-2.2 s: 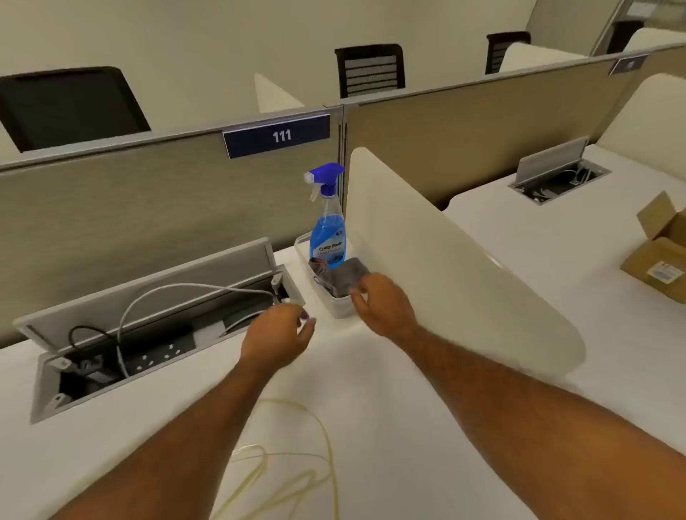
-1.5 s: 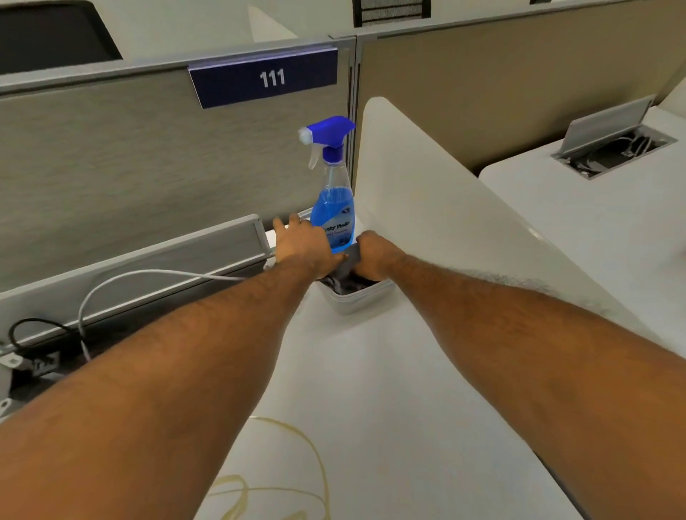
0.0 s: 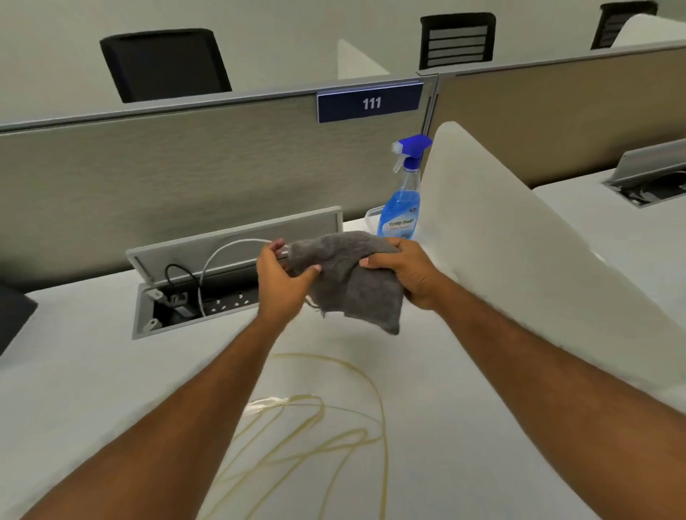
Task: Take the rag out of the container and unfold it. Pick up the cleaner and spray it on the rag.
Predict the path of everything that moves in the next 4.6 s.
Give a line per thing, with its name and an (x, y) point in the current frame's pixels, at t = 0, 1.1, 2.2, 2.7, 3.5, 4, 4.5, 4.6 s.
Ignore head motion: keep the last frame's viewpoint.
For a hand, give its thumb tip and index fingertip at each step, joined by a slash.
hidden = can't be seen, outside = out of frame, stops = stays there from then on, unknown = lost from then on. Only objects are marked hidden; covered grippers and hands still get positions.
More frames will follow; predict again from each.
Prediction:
gray rag with orange trim: (348, 279) (269, 384) (277, 344) (260, 361) (150, 446) (102, 500) (86, 511) (88, 508)
blue spray cleaner bottle: (403, 201) (403, 201) (403, 204) (407, 193) (352, 475) outside outside outside
left hand: (318, 266)/(286, 242) (197, 353)/(242, 349) (251, 350)/(265, 327) (232, 367)/(248, 341) (93, 456)/(144, 409) (28, 514)/(94, 457) outside/(71, 468) outside/(75, 466)
right hand: (360, 262)/(362, 253) (321, 348)/(301, 358) (397, 193)/(416, 173) (396, 181)/(410, 164) (289, 445)/(284, 395) outside outside outside

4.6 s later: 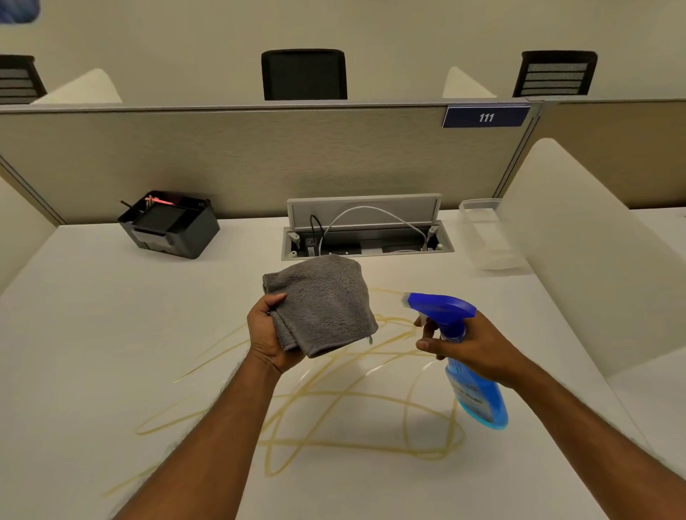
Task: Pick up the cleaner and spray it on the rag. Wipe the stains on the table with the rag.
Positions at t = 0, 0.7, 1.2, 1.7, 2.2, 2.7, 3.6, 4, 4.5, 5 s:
gray rag with orange trim: (322, 305) (328, 301) (344, 298) (360, 302) (371, 303) (373, 327) (297, 393) (323, 412) (335, 397) (331, 358)
blue spray cleaner bottle: (467, 367) (458, 362) (495, 322) (527, 279) stops
left hand: (291, 297)/(312, 285) (290, 277)/(325, 276) (307, 275)/(335, 275) (327, 278)/(348, 279) (339, 277)/(358, 281) (346, 301)/(371, 305) (261, 399)/(267, 389) (268, 379)/(259, 376) (279, 364)/(275, 341) (247, 348)/(237, 331)
right hand: (422, 339)/(420, 318) (410, 336)/(410, 314) (484, 298)/(483, 285) (524, 253)/(526, 246) (521, 247)/(545, 241) (395, 374)/(402, 331) (341, 364)/(334, 363) (378, 345)/(374, 346) (351, 355)/(376, 340) (307, 345)/(332, 315)

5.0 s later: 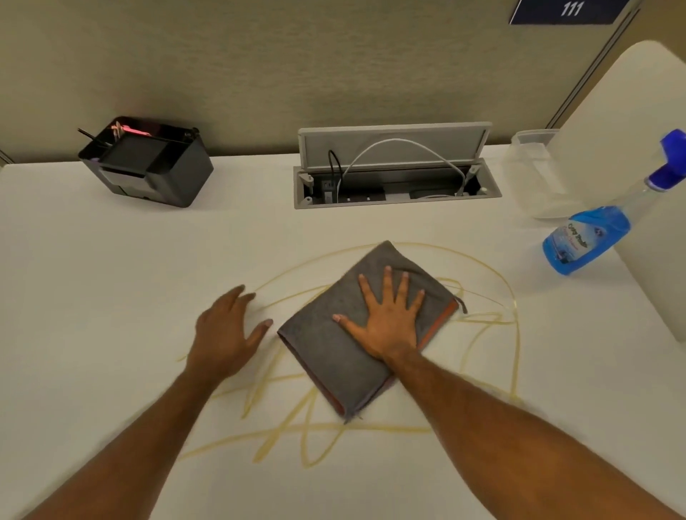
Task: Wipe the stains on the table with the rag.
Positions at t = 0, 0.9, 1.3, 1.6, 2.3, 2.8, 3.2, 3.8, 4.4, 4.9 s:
gray rag with orange trim: (367, 327) (402, 365) (344, 321) (396, 331) (376, 317) (360, 349) (305, 304) (281, 308) (269, 324) (317, 351)
left hand: (268, 321)/(252, 298) (215, 275)/(205, 251) (212, 276)/(205, 251) (212, 276)/(205, 250) (211, 276)/(204, 251) (200, 286)/(197, 259) (180, 304)/(179, 278) (169, 324)/(170, 293) (168, 322)/(169, 293) (141, 345)/(144, 317)
right hand: (339, 313)/(364, 275) (370, 328)/(382, 298) (304, 299)/(311, 273) (375, 298)/(378, 270) (353, 273)/(361, 252) (324, 323)/(319, 295) (258, 284)/(264, 257) (234, 288)/(246, 257) (210, 313)/(234, 266) (269, 326)/(285, 279)

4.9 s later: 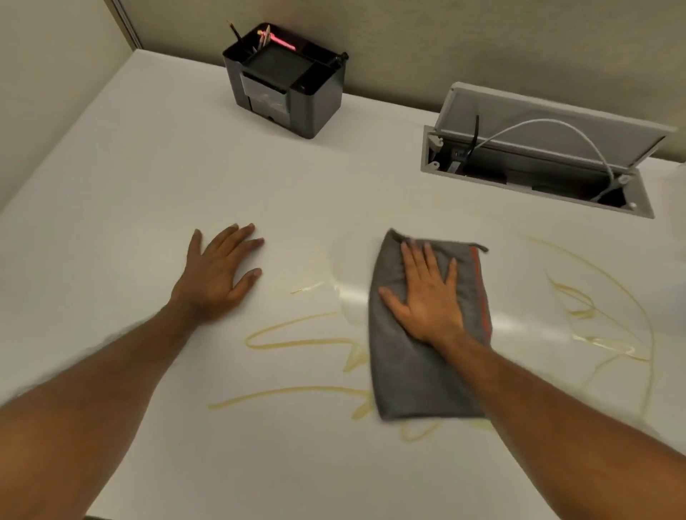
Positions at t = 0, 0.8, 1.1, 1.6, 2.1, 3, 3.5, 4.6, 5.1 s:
gray rag with orange trim: (429, 327) (361, 287) (342, 360) (327, 331) (378, 328) (303, 404) (286, 389) (261, 378) (300, 352)
left hand: (255, 269)/(258, 241) (239, 262)/(240, 245) (238, 261)/(237, 245) (237, 260)/(240, 243) (241, 259)/(243, 238) (226, 267)/(238, 239) stops
right hand: (384, 287)/(407, 243) (319, 249)/(343, 218) (293, 354)/(294, 311) (277, 319)/(290, 271) (333, 290)/(362, 251) (251, 378)/(271, 327) (230, 369)/(250, 319) (198, 371)/(225, 320) (251, 317)/(284, 275)

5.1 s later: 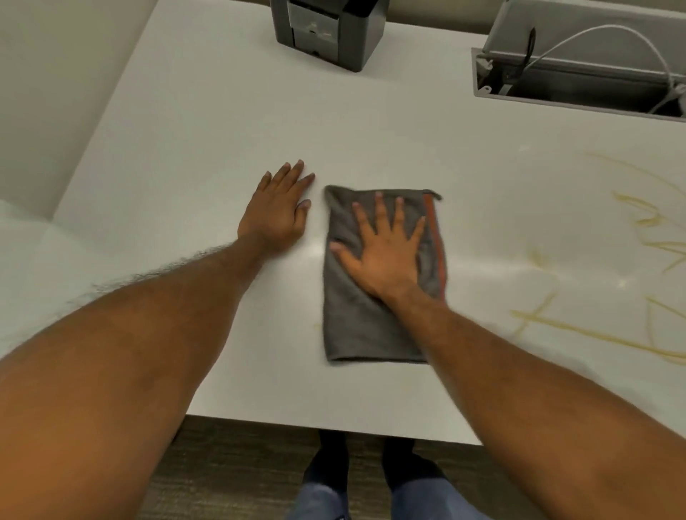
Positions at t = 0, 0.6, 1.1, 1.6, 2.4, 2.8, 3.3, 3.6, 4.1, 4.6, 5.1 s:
gray rag with orange trim: (383, 276) (401, 268) (383, 317) (389, 298) (451, 243) (347, 302) (389, 256) (412, 307) (390, 215) (440, 171) (431, 248)
right hand: (335, 245)/(358, 206) (372, 225)/(394, 198) (338, 313)/(349, 260) (343, 291)/(362, 239) (407, 221)/(438, 185) (290, 312)/(313, 251) (332, 238)/(376, 198) (362, 302)/(386, 244) (339, 206)/(368, 163) (396, 147)/(429, 119) (387, 256)/(397, 201)

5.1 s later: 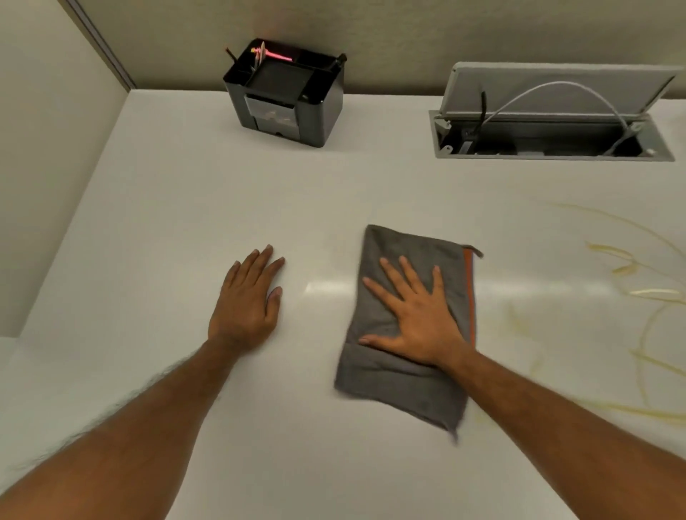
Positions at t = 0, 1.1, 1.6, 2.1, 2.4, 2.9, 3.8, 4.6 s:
gray rag with orange trim: (407, 325) (427, 283) (473, 315) (528, 353) (475, 367) (514, 338) (614, 398) (596, 326)
left hand: (275, 289)/(279, 260) (279, 290)/(278, 262) (376, 304)/(366, 270) (378, 304)/(367, 272) (378, 306)/(367, 272) (379, 305)/(366, 272) (469, 328)/(445, 291) (463, 327)/(441, 294)
right hand: (363, 338)/(369, 277) (380, 280)/(398, 235) (431, 298)/(455, 254) (481, 334)/(502, 287) (425, 375)/(437, 316) (468, 332)/(487, 283) (562, 393)/(561, 334) (546, 305)/(565, 265)

